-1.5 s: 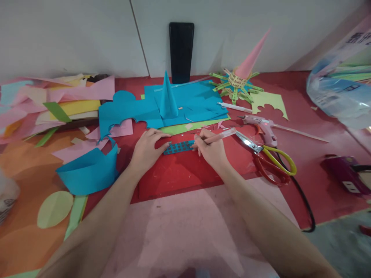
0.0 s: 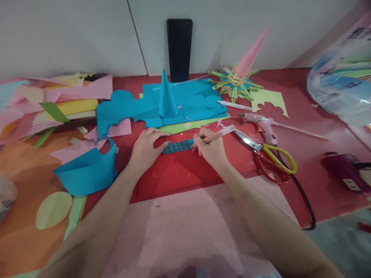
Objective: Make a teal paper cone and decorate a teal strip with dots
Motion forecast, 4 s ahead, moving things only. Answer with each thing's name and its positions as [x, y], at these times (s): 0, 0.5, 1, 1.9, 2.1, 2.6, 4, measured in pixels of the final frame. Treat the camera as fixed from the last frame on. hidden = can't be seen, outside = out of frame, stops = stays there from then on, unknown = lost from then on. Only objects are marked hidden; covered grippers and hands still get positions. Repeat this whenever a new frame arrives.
pink pen: [214, 137] [213, 137] [214, 137] [215, 136] [214, 136] [216, 136] [221, 136]

